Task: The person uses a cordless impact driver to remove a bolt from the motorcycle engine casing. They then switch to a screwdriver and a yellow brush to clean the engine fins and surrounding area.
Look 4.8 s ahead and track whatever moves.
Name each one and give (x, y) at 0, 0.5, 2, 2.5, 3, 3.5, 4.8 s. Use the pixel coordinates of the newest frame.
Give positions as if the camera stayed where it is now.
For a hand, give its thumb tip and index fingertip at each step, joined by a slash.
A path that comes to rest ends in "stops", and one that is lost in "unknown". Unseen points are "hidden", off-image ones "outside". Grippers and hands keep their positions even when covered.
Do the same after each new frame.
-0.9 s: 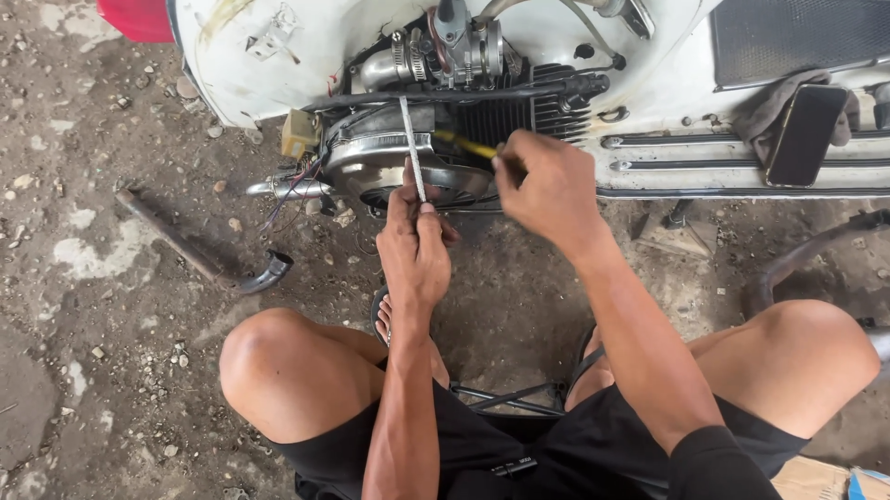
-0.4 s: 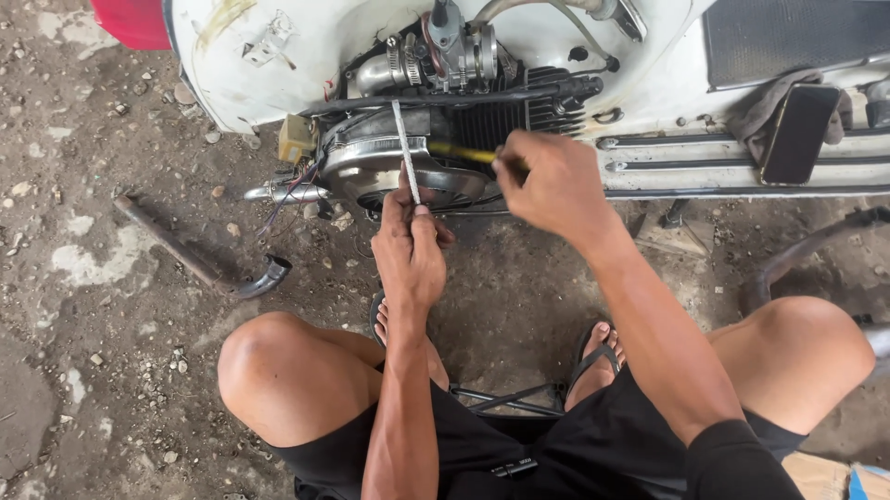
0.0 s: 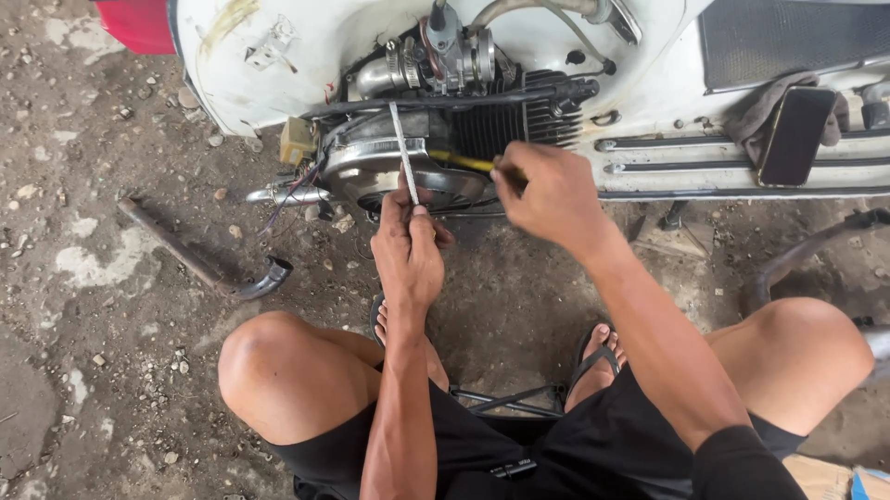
yellow-handled brush: (478, 164) (489, 150) (481, 153) (479, 144) (477, 155) (481, 150) (491, 162)
right hand: (493, 175)/(500, 176) (507, 160)/(511, 162) (496, 162)/(500, 165) (497, 154)/(502, 155) (492, 164)/(496, 165) (499, 160)/(505, 163) (510, 167)/(513, 177)

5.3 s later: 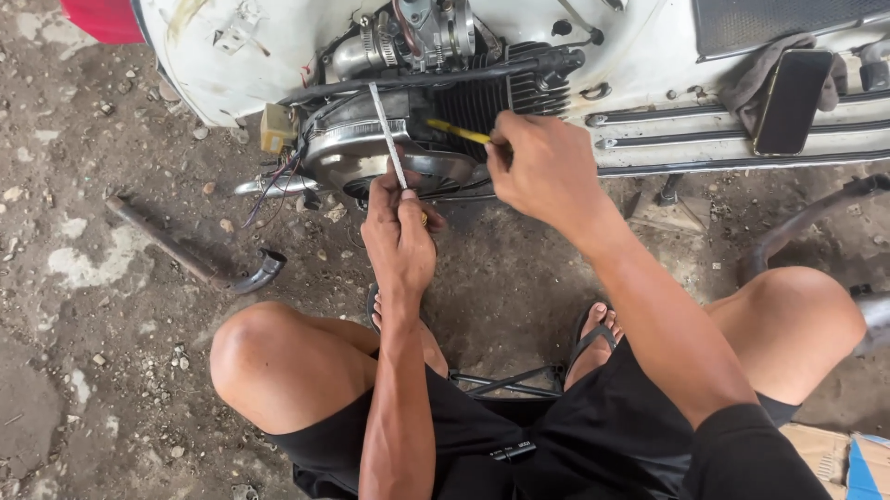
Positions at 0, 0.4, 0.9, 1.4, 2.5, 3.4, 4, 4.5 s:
yellow-handled brush: (476, 136) (473, 142) (465, 136) (477, 141) (483, 143) (783, 89) (558, 211) (784, 74)
right hand: (496, 147)/(498, 151) (491, 153)/(495, 158) (483, 149)/(486, 148) (497, 151)/(502, 151) (501, 153)/(503, 148) (769, 112)/(769, 132) (555, 232)/(558, 236) (746, 94)/(740, 71)

